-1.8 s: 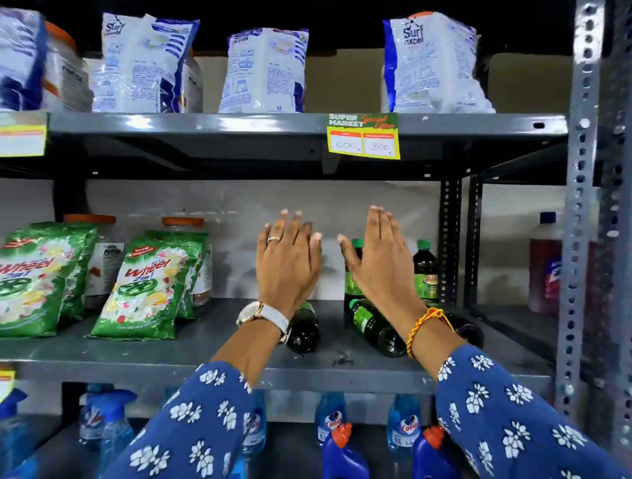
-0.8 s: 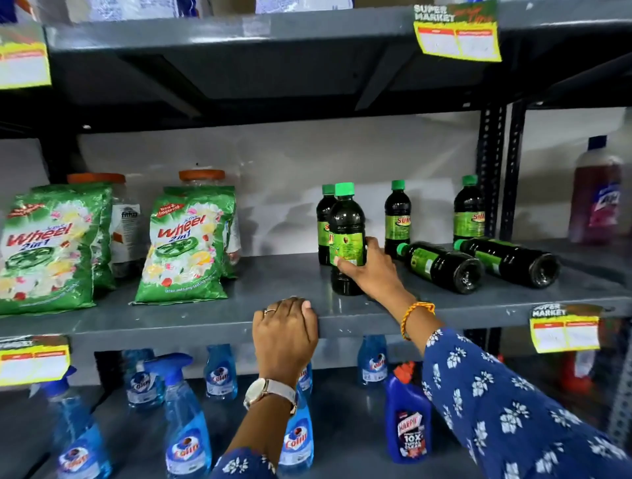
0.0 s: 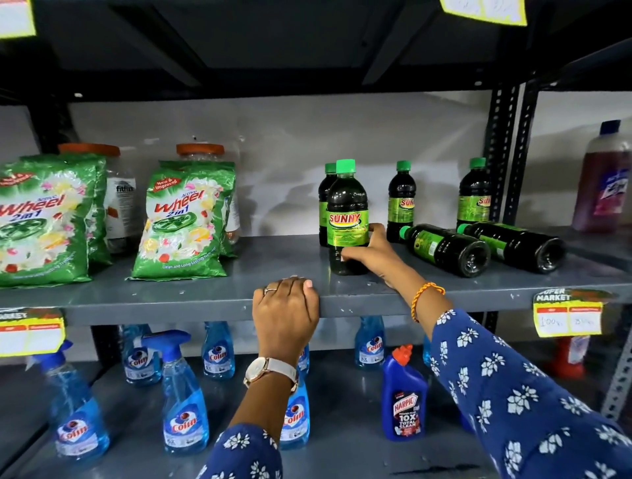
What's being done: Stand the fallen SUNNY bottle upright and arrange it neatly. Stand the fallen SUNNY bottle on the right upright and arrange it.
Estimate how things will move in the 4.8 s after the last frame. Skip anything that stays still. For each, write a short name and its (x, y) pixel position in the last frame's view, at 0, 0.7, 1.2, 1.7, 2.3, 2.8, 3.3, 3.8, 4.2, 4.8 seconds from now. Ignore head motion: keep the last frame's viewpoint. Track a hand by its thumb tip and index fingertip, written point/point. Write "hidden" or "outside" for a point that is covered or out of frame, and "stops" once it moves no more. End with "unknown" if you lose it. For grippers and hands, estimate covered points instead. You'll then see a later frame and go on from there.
dark SUNNY bottle with green cap: (445, 249) (445, 249) (445, 249) (438, 247) (430, 215) (431, 215) (432, 215) (438, 216) (454, 223) (459, 222)
left hand: (303, 283)/(300, 293) (302, 283)/(302, 299) (302, 283)/(302, 301) (379, 294)/(372, 279) (432, 283)/(422, 286) (431, 282)/(419, 284) (428, 282)/(415, 282) (426, 282)/(416, 289) stops
right hand: (340, 254)/(360, 232) (343, 262)/(354, 245) (344, 264)/(354, 244) (438, 221)/(454, 213) (431, 223)/(450, 229) (418, 235)/(447, 223) (430, 240)/(452, 224) (432, 241)/(454, 226) (450, 254)/(469, 231) (455, 254)/(475, 230)

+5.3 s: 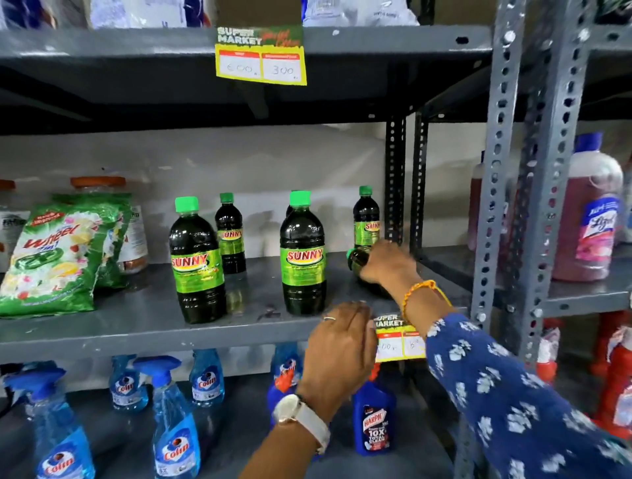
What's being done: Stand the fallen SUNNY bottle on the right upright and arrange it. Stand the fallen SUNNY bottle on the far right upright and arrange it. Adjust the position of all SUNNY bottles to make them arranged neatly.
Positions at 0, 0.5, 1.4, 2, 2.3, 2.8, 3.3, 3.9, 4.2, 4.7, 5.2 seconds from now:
dark SUNNY bottle with green cap: (369, 269) (383, 238) (388, 241) (387, 240) (387, 240) (391, 244) (397, 250) stops
left hand: (371, 316)/(367, 310) (372, 303)/(371, 317) (370, 301)/(367, 319) (370, 303)/(369, 313) (372, 303)/(373, 311) (371, 304)/(373, 320) (370, 305)/(372, 315) (369, 299)/(373, 300) (203, 261)/(162, 244) (225, 292)/(185, 293) (225, 290)/(186, 293)
right hand: (362, 269)/(381, 252) (374, 255)/(395, 242) (382, 263)/(401, 239) (380, 265)/(386, 247) (377, 267)/(395, 248) (381, 275)/(397, 253) (385, 285)/(406, 262) (390, 276)/(429, 246) (325, 279)/(354, 244) (282, 302)/(295, 281) (280, 301)/(299, 279)

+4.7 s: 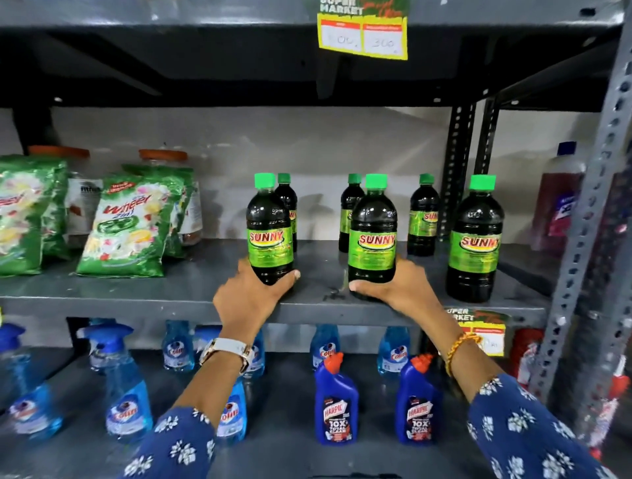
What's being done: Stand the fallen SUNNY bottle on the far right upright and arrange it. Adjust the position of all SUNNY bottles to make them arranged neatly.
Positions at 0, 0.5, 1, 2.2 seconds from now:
left hand: (293, 269)/(252, 267) (293, 268)/(253, 268) (382, 270)/(322, 228) (399, 277)/(345, 259)
right hand: (350, 285)/(361, 265) (349, 284)/(364, 264) (449, 253)/(513, 207) (463, 287)/(466, 266)

